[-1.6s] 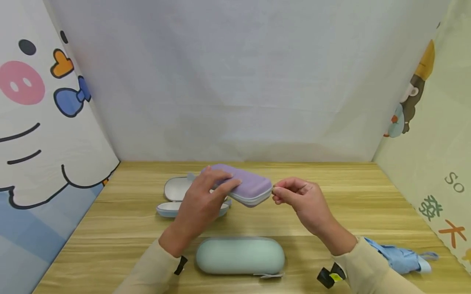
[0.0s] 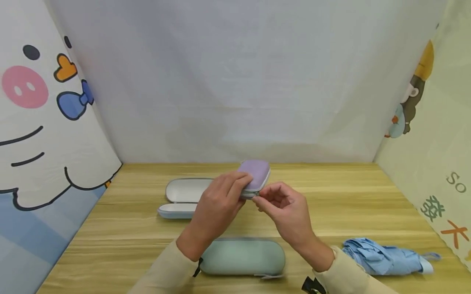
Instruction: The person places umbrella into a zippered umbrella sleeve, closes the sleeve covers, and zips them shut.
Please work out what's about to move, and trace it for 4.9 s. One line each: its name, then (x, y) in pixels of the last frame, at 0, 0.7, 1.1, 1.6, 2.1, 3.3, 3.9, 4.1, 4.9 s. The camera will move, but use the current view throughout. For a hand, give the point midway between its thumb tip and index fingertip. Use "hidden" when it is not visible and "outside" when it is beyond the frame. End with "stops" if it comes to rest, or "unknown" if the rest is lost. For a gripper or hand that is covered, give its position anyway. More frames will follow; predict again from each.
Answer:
purple zippered umbrella case: (250, 180) (247, 178) (245, 182) (252, 179) (249, 184) (232, 178) (228, 178) (228, 178) (238, 180)
left hand: (245, 185) (246, 184) (246, 182) (235, 185) (219, 185) (247, 179) (247, 177) (247, 177) (240, 182)
right hand: (254, 195) (256, 192) (261, 189) (278, 179) (279, 185) (256, 193) (258, 187) (259, 188) (268, 182)

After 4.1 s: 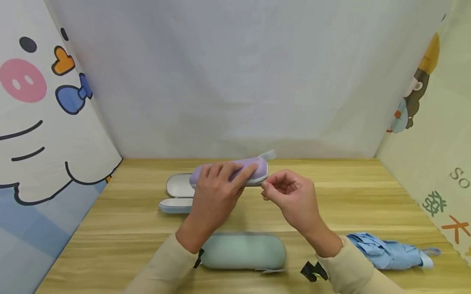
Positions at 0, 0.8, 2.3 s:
purple zippered umbrella case: (229, 174) (239, 175) (245, 178)
left hand: (248, 172) (241, 178) (233, 180)
right hand: (260, 184) (269, 178) (267, 182)

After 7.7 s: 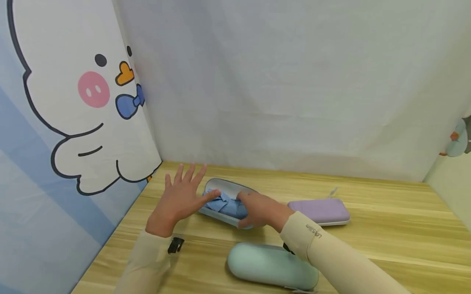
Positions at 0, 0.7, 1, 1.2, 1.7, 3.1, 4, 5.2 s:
light blue zippered umbrella case: (230, 205) (227, 206) (227, 206) (227, 206) (227, 206) (226, 209) (230, 208) (269, 192)
right hand: (235, 210) (243, 208) (261, 203) (267, 201) (255, 197) (242, 200) (248, 204) (279, 193)

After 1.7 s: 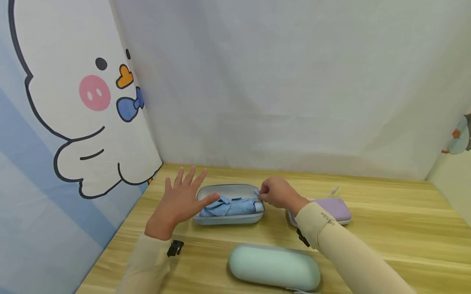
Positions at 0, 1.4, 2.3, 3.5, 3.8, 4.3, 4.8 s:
light blue zippered umbrella case: (229, 206) (228, 209) (232, 208) (271, 191) (282, 184) (290, 209) (291, 213)
right hand: (257, 197) (244, 200) (249, 204) (281, 192) (302, 185) (290, 192) (282, 197)

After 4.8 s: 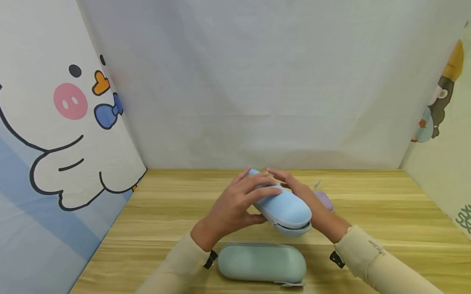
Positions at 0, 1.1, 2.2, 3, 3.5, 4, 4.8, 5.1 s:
light blue zippered umbrella case: (277, 202) (241, 179) (243, 181) (253, 179) (252, 180) (260, 187) (264, 171) (261, 167)
left hand: (269, 202) (249, 180) (249, 181) (250, 178) (249, 179) (249, 186) (254, 179) (254, 176)
right hand: (267, 188) (265, 184) (276, 180) (274, 177) (272, 176) (267, 183) (261, 186) (252, 184)

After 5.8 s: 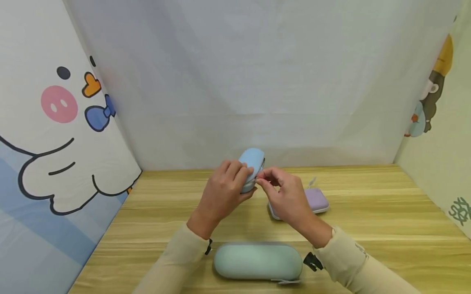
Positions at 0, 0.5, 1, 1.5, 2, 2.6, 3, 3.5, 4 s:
light blue zippered umbrella case: (248, 170) (249, 172) (257, 172) (258, 178) (263, 178) (250, 175) (246, 174) (249, 173) (256, 178)
left hand: (249, 177) (249, 177) (247, 180) (243, 185) (254, 178) (265, 174) (260, 171) (259, 172) (263, 181)
right hand: (253, 178) (255, 179) (277, 168) (285, 172) (278, 180) (268, 182) (270, 177) (283, 169) (281, 174)

